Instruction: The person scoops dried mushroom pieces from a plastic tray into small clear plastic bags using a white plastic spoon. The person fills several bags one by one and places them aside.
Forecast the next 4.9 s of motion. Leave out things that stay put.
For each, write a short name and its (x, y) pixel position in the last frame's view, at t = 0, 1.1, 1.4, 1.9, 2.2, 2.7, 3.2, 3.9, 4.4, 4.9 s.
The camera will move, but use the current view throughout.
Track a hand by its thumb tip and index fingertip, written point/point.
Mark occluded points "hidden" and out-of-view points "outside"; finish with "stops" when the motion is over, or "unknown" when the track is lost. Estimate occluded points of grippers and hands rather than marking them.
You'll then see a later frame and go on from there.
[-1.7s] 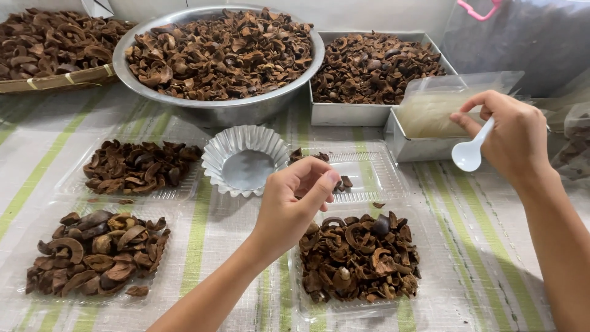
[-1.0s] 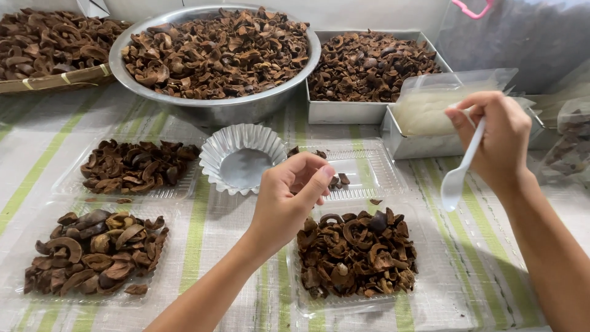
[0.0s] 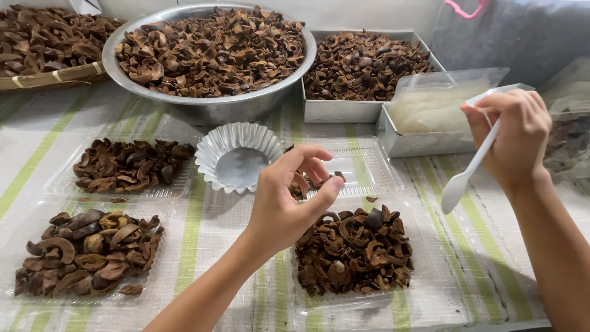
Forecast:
white plastic spoon: (471, 168) (439, 160) (427, 127) (556, 95) (472, 214) (384, 123) (369, 160) (356, 159) (333, 169) (363, 160)
small clear plastic bag: (461, 109) hidden hidden (404, 108) (343, 203) (301, 156) (313, 162) (289, 187) (289, 190) (275, 184)
left hand: (339, 182)/(334, 165) (336, 182)/(331, 167) (334, 180)/(331, 169) (342, 196)/(334, 137) (350, 248)/(353, 141) (321, 163)/(313, 154) (332, 184)/(309, 142) (307, 213)/(284, 168) (317, 215)/(284, 168) (294, 191)/(280, 172)
right hand: (464, 106)/(482, 103) (417, 127)/(436, 114) (438, 121)/(426, 119) (465, 83)/(461, 77) (385, 163)/(371, 163) (417, 130)/(421, 138) (407, 142)/(402, 152) (400, 145)/(391, 148) (394, 161)/(381, 160) (406, 138)/(392, 149)

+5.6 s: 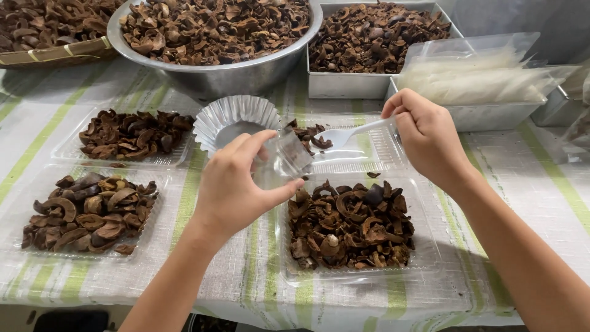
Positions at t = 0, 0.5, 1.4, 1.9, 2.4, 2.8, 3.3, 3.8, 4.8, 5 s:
white plastic spoon: (350, 133) (355, 119) (341, 149) (342, 146) (339, 150) (318, 149) (355, 120) (323, 132) (337, 134) (343, 126)
small clear plastic bag: (281, 159) (277, 154) (276, 155) (282, 156) (279, 158) (284, 160) (254, 152) (261, 154) (276, 157) (281, 162)
left hand: (301, 184)/(278, 136) (298, 176)/(272, 132) (298, 178)/(270, 130) (299, 182)/(274, 136) (301, 187)/(274, 135) (310, 188)/(276, 134) (278, 156)/(255, 146) (291, 165)/(261, 140) (304, 182)/(268, 136) (307, 191)/(272, 142)
right hand: (406, 116)/(388, 123) (413, 109)/(395, 112) (386, 130)/(372, 139) (389, 126)/(374, 134) (394, 125)/(375, 133) (369, 136)/(354, 137) (399, 111)/(389, 113) (367, 133)/(351, 128) (382, 122)/(367, 126) (391, 113)/(375, 117)

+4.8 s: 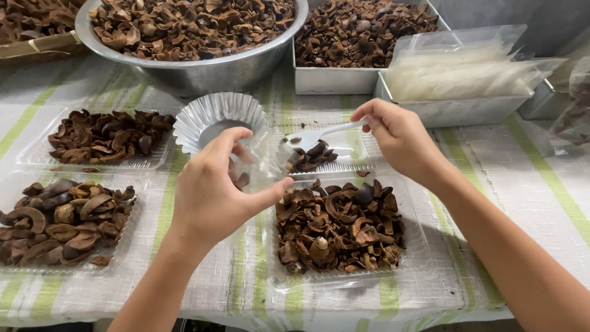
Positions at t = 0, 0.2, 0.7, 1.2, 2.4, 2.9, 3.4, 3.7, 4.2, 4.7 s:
white plastic spoon: (324, 133) (330, 125) (323, 125) (327, 141) (328, 127) (349, 117) (322, 153) (325, 140) (311, 119) (324, 143)
left hand: (290, 184)/(251, 137) (293, 193)/(256, 143) (293, 187)/(253, 143) (287, 180)/(246, 136) (289, 191)/(256, 141) (279, 170)/(241, 129) (279, 169)/(238, 130) (281, 175)/(239, 129) (287, 177)/(245, 136) (280, 170)/(238, 132)
right hand: (370, 120)/(355, 124) (379, 110)/(363, 115) (393, 106)/(372, 112) (369, 124)/(354, 131) (390, 104)/(371, 110) (395, 106)/(381, 110) (355, 140)/(343, 146) (368, 126)/(356, 134) (380, 111)/(358, 118) (362, 128)/(348, 134)

